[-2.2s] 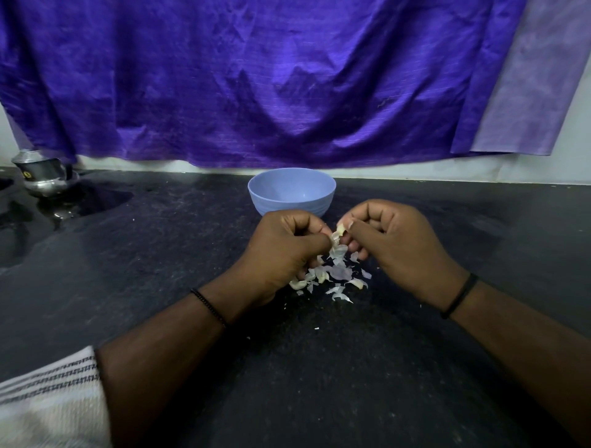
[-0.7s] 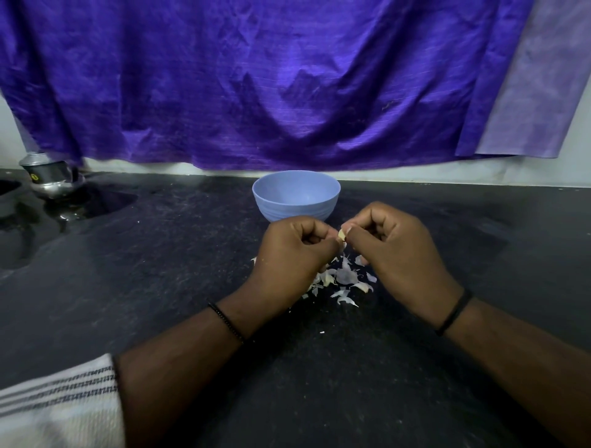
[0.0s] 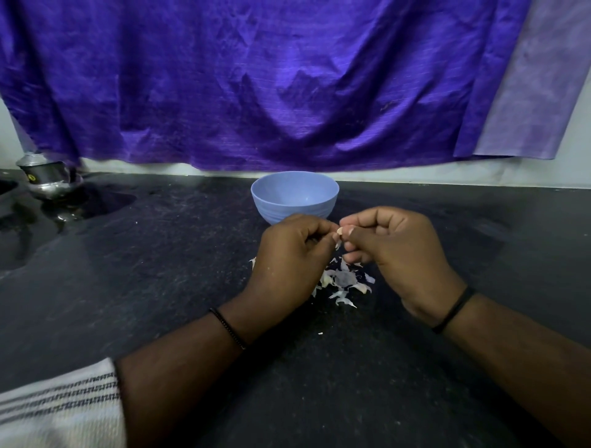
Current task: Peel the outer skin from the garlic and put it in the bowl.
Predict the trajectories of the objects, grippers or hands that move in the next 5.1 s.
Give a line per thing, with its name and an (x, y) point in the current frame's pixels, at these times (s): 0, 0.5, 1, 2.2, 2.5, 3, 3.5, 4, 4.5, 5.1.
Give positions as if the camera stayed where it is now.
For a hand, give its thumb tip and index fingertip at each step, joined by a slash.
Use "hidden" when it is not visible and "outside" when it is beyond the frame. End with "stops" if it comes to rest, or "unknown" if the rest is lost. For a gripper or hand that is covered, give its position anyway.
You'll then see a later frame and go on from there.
small garlic clove: (340, 232) (337, 235) (337, 242) (336, 241) (339, 242) (342, 235) (354, 220) (347, 227) (340, 232) (338, 232)
left hand: (334, 233)/(342, 232) (331, 236)/(340, 236) (332, 240)/(338, 246) (331, 243)/(330, 249) (334, 244)/(332, 250) (331, 244)/(332, 248) (329, 247)/(331, 253) (329, 230)/(340, 218) (336, 236)/(340, 237) (335, 236)/(340, 241)
right hand: (344, 231)/(343, 226) (338, 236)/(337, 232) (339, 240)/(336, 239) (341, 236)/(337, 236) (346, 234)/(338, 240) (352, 230)/(340, 235) (358, 221)/(347, 222) (350, 227)/(340, 230) (347, 228)/(340, 231) (344, 230)/(340, 231)

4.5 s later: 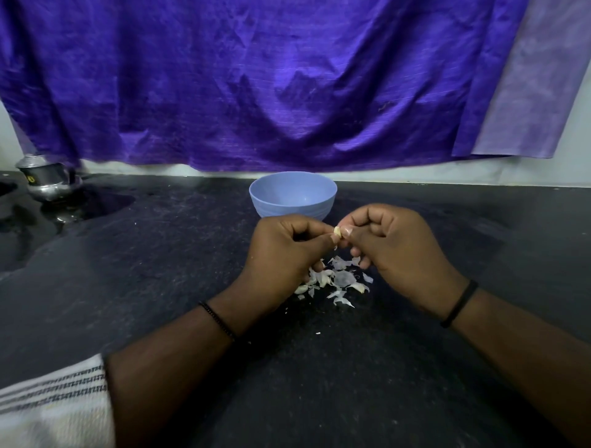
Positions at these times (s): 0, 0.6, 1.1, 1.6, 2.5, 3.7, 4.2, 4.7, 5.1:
small garlic clove: (337, 232) (336, 232) (334, 235) (340, 226) (283, 202) hidden hidden hidden hidden
small garlic clove: (359, 287) (359, 287) (359, 287) (359, 287) (359, 287) (350, 255) (346, 248) (342, 257) (340, 258)
left hand: (334, 236)/(337, 237) (332, 236)/(337, 241) (329, 229)/(335, 244) (317, 220)/(328, 240) (299, 219)/(293, 242) (350, 259)/(347, 251) (337, 250)/(340, 254) (333, 258)/(338, 265) (331, 264)/(334, 267)
right hand: (344, 228)/(338, 231) (341, 230)/(338, 231) (339, 235)/(334, 232) (346, 225)/(339, 223) (313, 171)/(310, 179) (350, 260)/(351, 253) (345, 250)/(348, 247) (351, 262)/(345, 256) (346, 264)/(341, 259)

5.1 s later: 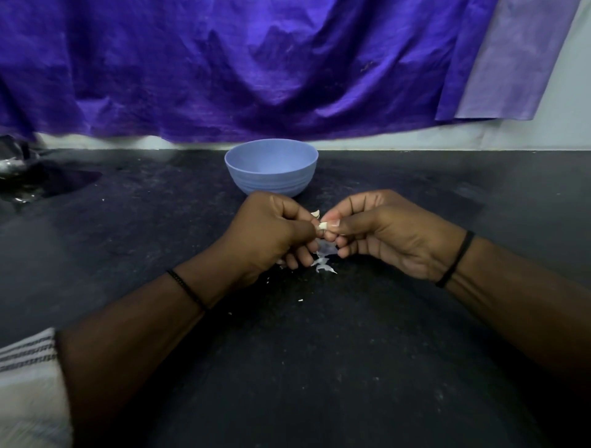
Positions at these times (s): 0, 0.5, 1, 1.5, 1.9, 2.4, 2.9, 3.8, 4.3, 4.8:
small garlic clove: (322, 225) (319, 217) (318, 214) (316, 212) (315, 211) (313, 210) (318, 208) (317, 216) (328, 195) (326, 203)
left hand: (312, 232)/(315, 235) (307, 220)/(309, 229) (318, 221)/(319, 230) (316, 226)/(315, 236) (310, 217)/(309, 230) (303, 217)/(307, 223) (308, 215)/(312, 221) (309, 217)/(312, 226) (303, 216)/(309, 227) (320, 208)/(328, 202)
right hand: (328, 231)/(323, 225) (322, 222)/(319, 221) (323, 219)/(323, 224) (322, 224)/(323, 231) (316, 216)/(311, 218) (320, 209)/(314, 209) (326, 208)/(318, 202) (321, 219)/(321, 216) (331, 198)/(332, 189) (333, 205)/(326, 196)

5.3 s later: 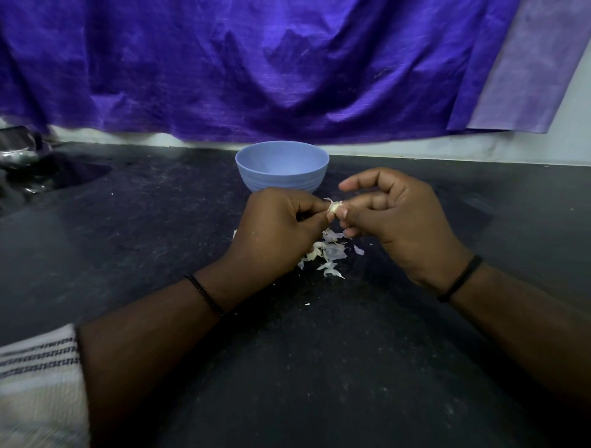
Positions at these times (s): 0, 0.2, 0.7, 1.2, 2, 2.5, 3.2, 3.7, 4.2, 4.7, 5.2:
left hand: (328, 212)/(335, 208) (327, 213)/(334, 212) (325, 215)/(329, 225) (329, 213)/(330, 216) (324, 213)/(329, 223) (322, 210)/(330, 214) (327, 213)/(333, 219) (331, 210)/(336, 221) (324, 208)/(328, 218) (320, 207)/(326, 209) (323, 216)/(329, 211)
right hand: (339, 213)/(343, 190) (340, 213)/(344, 190) (340, 213)/(346, 194) (338, 211)/(347, 193) (338, 210)/(359, 191) (336, 205)/(342, 197) (335, 214)/(335, 219) (333, 217)/(339, 221) (346, 211)/(349, 213) (341, 218)/(338, 220) (333, 213)/(335, 215)

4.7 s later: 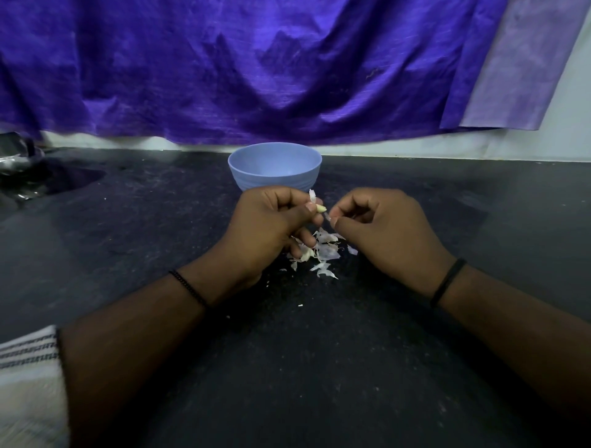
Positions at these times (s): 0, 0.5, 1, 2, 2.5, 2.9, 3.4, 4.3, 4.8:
left hand: (312, 207)/(319, 210) (316, 216)/(321, 211) (319, 219)/(326, 220) (317, 209)/(323, 223) (316, 211)/(320, 224) (315, 210)/(316, 224) (309, 200)/(309, 215) (320, 220)/(304, 227) (321, 213)/(323, 214)
right hand: (334, 219)/(331, 220) (325, 213)/(327, 215) (326, 216)/(326, 217) (325, 217)/(330, 216) (325, 217)/(325, 218) (325, 212)/(324, 215) (324, 218)/(320, 222) (334, 210)/(331, 204) (333, 207)/(330, 198)

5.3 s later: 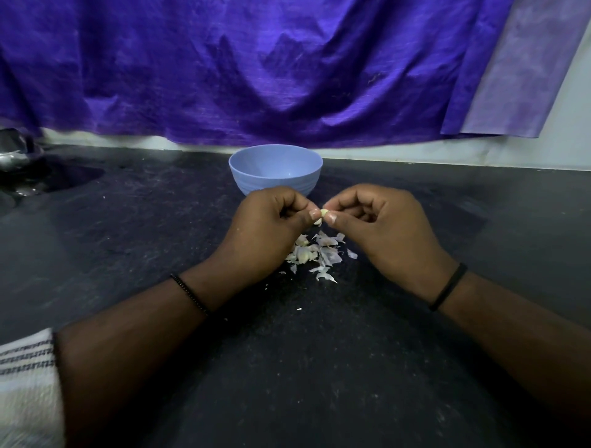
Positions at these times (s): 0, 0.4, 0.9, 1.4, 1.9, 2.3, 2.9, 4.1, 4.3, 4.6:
small garlic clove: (324, 212) (323, 205) (284, 153) hidden hidden hidden hidden hidden hidden hidden
small garlic clove: hidden hidden hidden hidden (304, 236) (319, 225) (315, 220) (319, 220) (315, 218) (316, 214)
left hand: (317, 209)/(318, 218) (294, 193)/(300, 200) (294, 208)/(289, 218) (290, 210)/(290, 222) (287, 214)/(291, 218) (325, 219)/(320, 213) (312, 210)/(314, 207) (316, 220)/(316, 221) (312, 220)/(310, 223) (307, 210)/(312, 215)
right hand: (325, 217)/(325, 211) (328, 206)/(329, 207) (287, 149)/(288, 152) (307, 170)/(316, 171) (298, 240)/(303, 238) (313, 230)/(322, 225) (314, 221)/(318, 217) (318, 216)/(319, 222) (314, 216)/(318, 231) (321, 213)/(316, 228)

